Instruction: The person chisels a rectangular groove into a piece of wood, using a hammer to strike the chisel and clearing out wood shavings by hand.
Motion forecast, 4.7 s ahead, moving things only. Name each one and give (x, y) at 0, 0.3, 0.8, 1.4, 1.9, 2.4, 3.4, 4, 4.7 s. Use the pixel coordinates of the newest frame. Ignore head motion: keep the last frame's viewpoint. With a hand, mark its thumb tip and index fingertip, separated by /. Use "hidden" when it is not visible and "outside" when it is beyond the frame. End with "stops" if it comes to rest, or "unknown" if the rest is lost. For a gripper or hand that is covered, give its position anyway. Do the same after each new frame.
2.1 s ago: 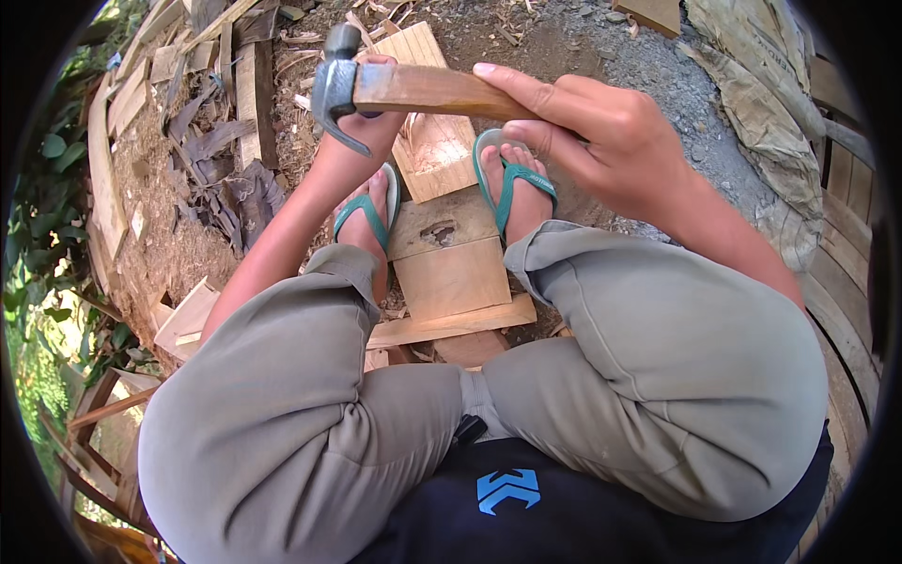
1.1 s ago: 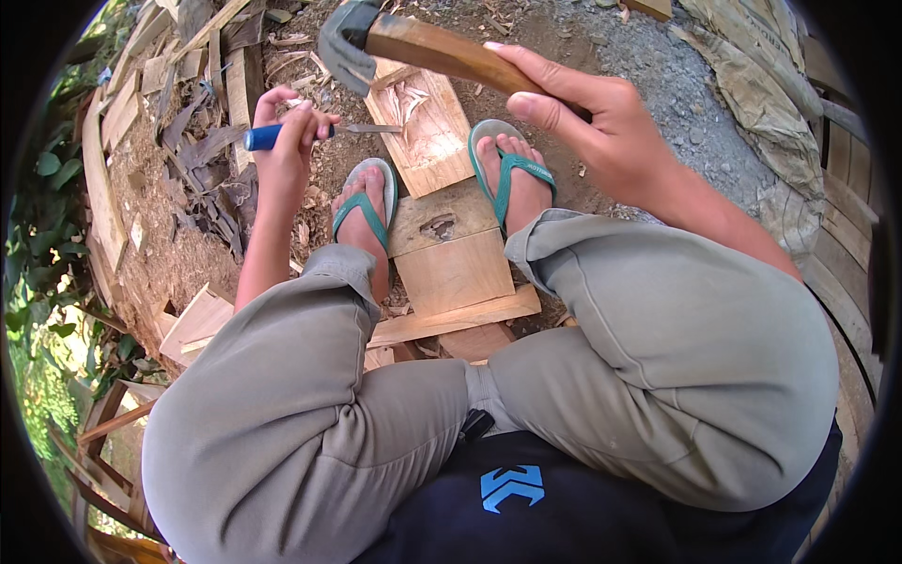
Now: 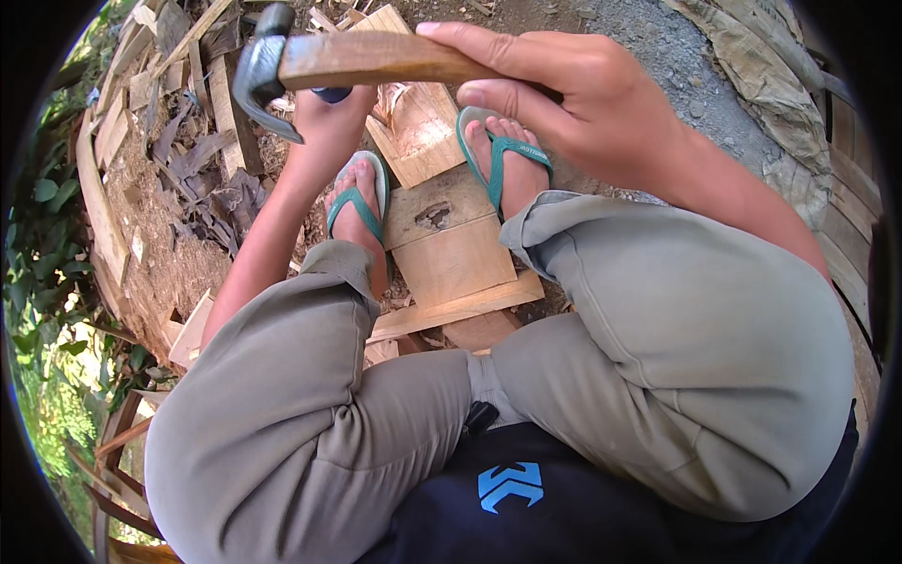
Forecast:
claw hammer with wooden handle: (388, 59) (396, 50) (421, 40) (470, 13) (394, 23) (388, 45) (408, 101) (413, 107) (425, 27)
blue-handled chisel: (335, 93) (336, 90) (303, 121) (322, 100) (334, 107) (332, 111) (337, 133) (328, 128) (315, 120)
left hand: (375, 77)/(369, 67) (376, 75)/(371, 82) (308, 90)/(295, 81) (344, 63)/(322, 60) (361, 72)/(337, 70) (369, 77)/(347, 64) (370, 102)/(364, 92) (370, 103)/(351, 95) (333, 78)/(306, 77)
right hand: (476, 100)/(438, 49) (495, 99)/(453, 46) (507, 94)/(479, 41) (482, 39)/outside (477, 70)/outside (498, 98)/(456, 9) (506, 125)/(449, 72) (495, 131)/(455, 88) (510, 78)/(475, 16)

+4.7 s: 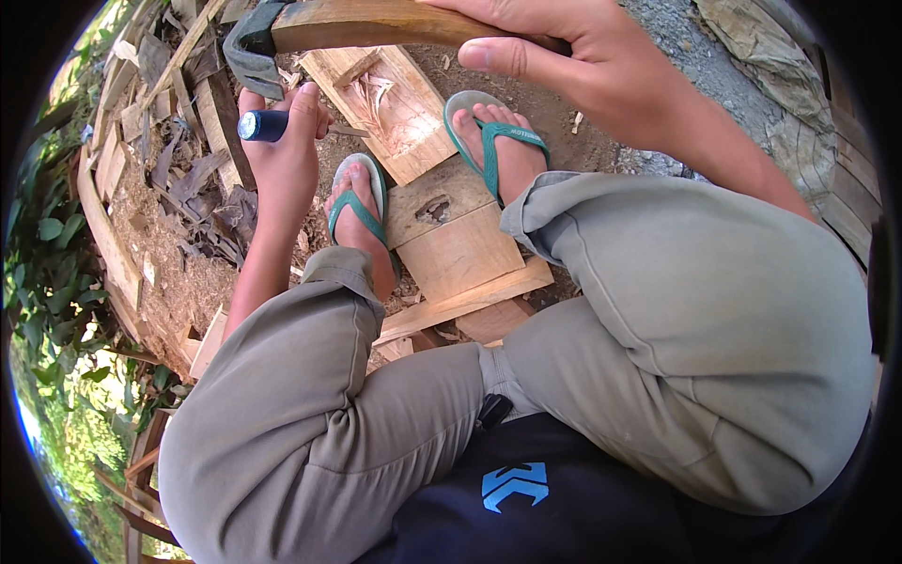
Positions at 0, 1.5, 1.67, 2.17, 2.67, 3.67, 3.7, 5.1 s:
claw hammer with wooden handle: (381, 21) (375, 79) (408, 87) outside outside (366, 28) (365, 33) (386, 110)
blue-handled chisel: (299, 128) (322, 135) (301, 124) (306, 127) (286, 128) (344, 106) (340, 106) hidden
left hand: (310, 85)/(284, 87) (356, 108)/(337, 95) (309, 94)/(288, 91) (309, 96)/(295, 90) (284, 89)/(263, 88) (381, 78)/(364, 83) (380, 80)/(366, 86) (354, 106)/(349, 94)
right hand: (474, 59)/(433, 2) (476, 115)/(417, 57) (483, 103)/(434, 55) outside (477, 6)/outside (490, 57)/outside (496, 66)/outside (490, 116)/(428, 72)

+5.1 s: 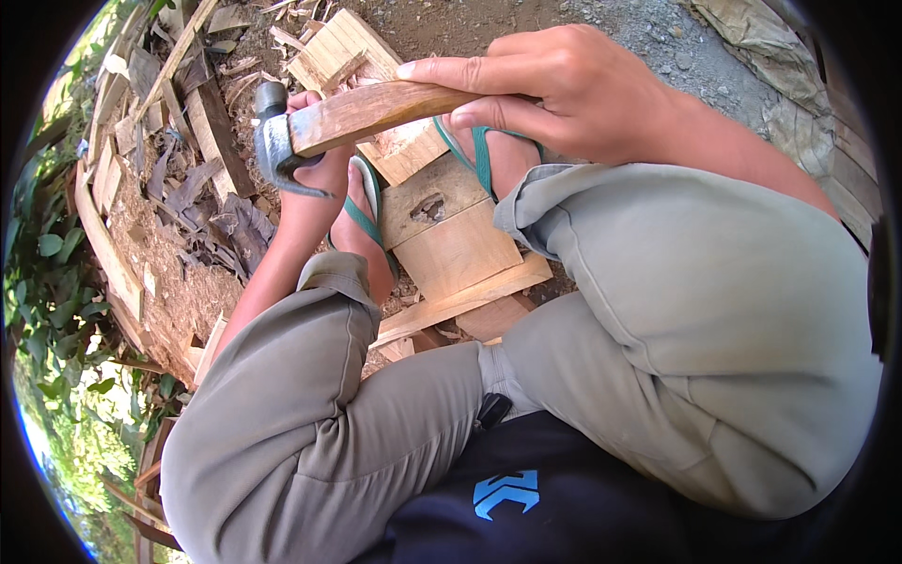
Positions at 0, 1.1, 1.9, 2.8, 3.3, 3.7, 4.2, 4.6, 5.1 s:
claw hammer with wooden handle: (366, 110) (360, 15) (351, 37) (356, 116) (358, 120) (360, 102) outside outside outside
blue-handled chisel: hidden (271, 143) (304, 142) (330, 151) (323, 136) (316, 122) (308, 105) (286, 88) (265, 100)
left hand: (340, 108)/(334, 96) (267, 100)/(247, 104) (328, 100)/(300, 101) (355, 110)/(342, 102) (354, 121)/(330, 97) (346, 122)/(335, 110) (341, 67)/(324, 61) (282, 77)/(274, 52) (283, 63)/(287, 87)
right hand: (473, 109)/(406, 69) (470, 47)/outside (472, 70)/(420, 12) (471, 110)/(399, 69) (468, 113)/(404, 82) (467, 112)/(417, 69) outside outside outside

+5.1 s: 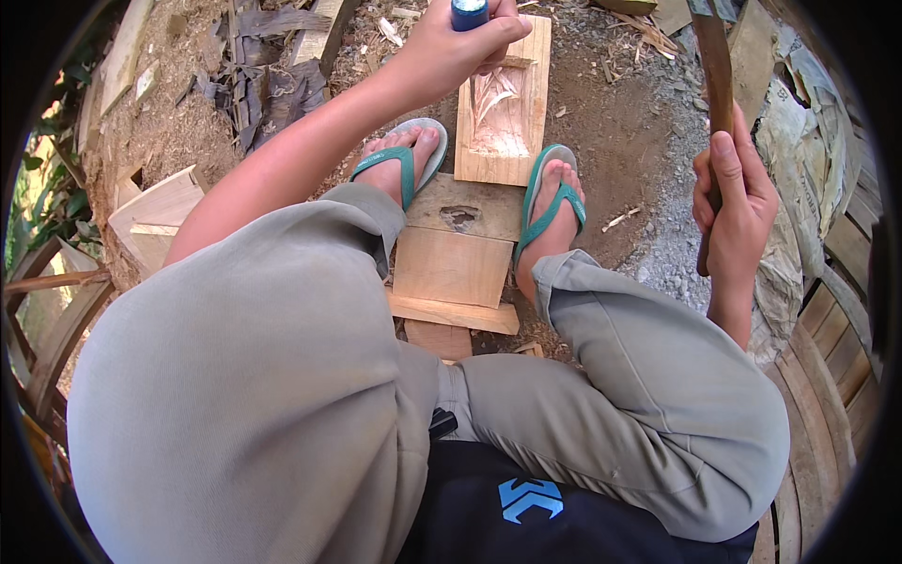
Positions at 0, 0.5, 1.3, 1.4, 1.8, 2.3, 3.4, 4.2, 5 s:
claw hammer with wooden handle: (717, 85) (686, 77) (584, 47) (541, 79) (602, 31) (545, 99) (623, 50) (649, 55) (667, 75)
blue-handled chisel: (472, 25) (502, 41) (476, 61) (463, 73) (463, 76) hidden (482, 49) (495, 53) (497, 40)
left hand: (521, 21)/(499, 37) (548, 47)/(530, 64) (522, 80)/(516, 80) (515, 84)/(515, 76) (518, 91)/(475, 86) (493, 104)/(491, 94) (536, 9)/(513, 28) outside/(528, 24) outside/(523, 25)
right hand: (720, 135)/(720, 97) (681, 139)/(690, 79) (621, 150)/(626, 80) (618, 161)/(609, 98) (639, 126)/(639, 65) (611, 168)/(603, 98) (649, 122)/(649, 75) (661, 105)/(658, 72) (676, 110)/(670, 61)

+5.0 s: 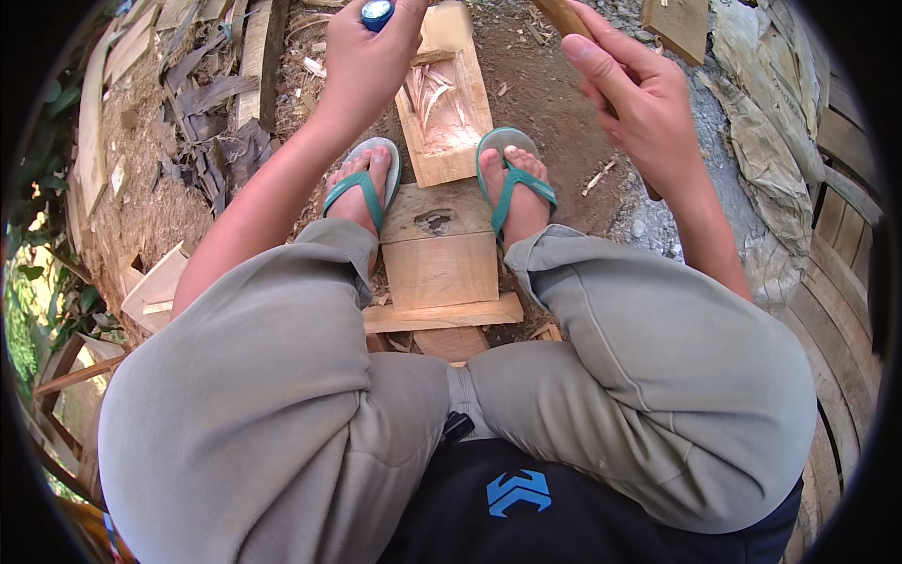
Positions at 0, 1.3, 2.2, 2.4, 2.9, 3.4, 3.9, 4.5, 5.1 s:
claw hammer with wooden handle: (560, 14) (492, 32) (533, 10) (553, 12) outside (453, 10) (435, 49) (525, 6) outside
blue-handled chisel: (390, 49) (406, 64) (330, 85) (358, 60) (376, 61) (378, 62) (355, 76) (385, 58) (378, 4)
left hand: outside/(409, 25) (452, 45)/(446, 56) (299, 43)/(303, 68) (373, 19)/(358, 50) (412, 32)/(397, 53) (416, 47)/(412, 53) (385, 65)/(382, 66) (418, 24)/(405, 39) outside
right hand: (580, 46)/outside (571, 105)/(554, 42) (582, 77)/(572, 29) (582, 66)/(576, 21) (546, 80)/(532, 11) (518, 95)/(498, 30) (510, 108)/(490, 54) (565, 56)/(553, 15) (605, 35)/(596, 4)

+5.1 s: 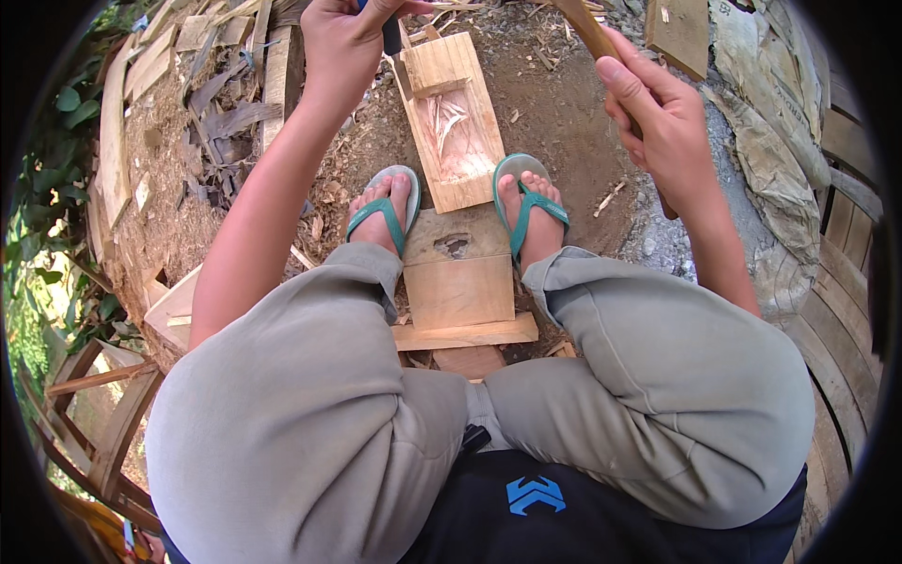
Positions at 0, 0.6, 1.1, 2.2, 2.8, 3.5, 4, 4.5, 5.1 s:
claw hammer with wooden handle: (581, 21) (546, 26) (494, 64) (477, 62) (593, 66) hidden (827, 429) (549, 78) (473, 79)
blue-handled chisel: (392, 39) (377, 53) (358, 59) (342, 52) (475, 173) hidden (501, 291) hidden hidden
left hand: outside outside (395, 68)/(383, 54) (387, 31)/(370, 44) (513, 188)/(491, 181) unknown
right hand: (604, 65)/(597, 32) (573, 77)/(572, 57) (480, 128)/(521, 81) (468, 117)/(504, 81) (566, 83)/(586, 71) unknown

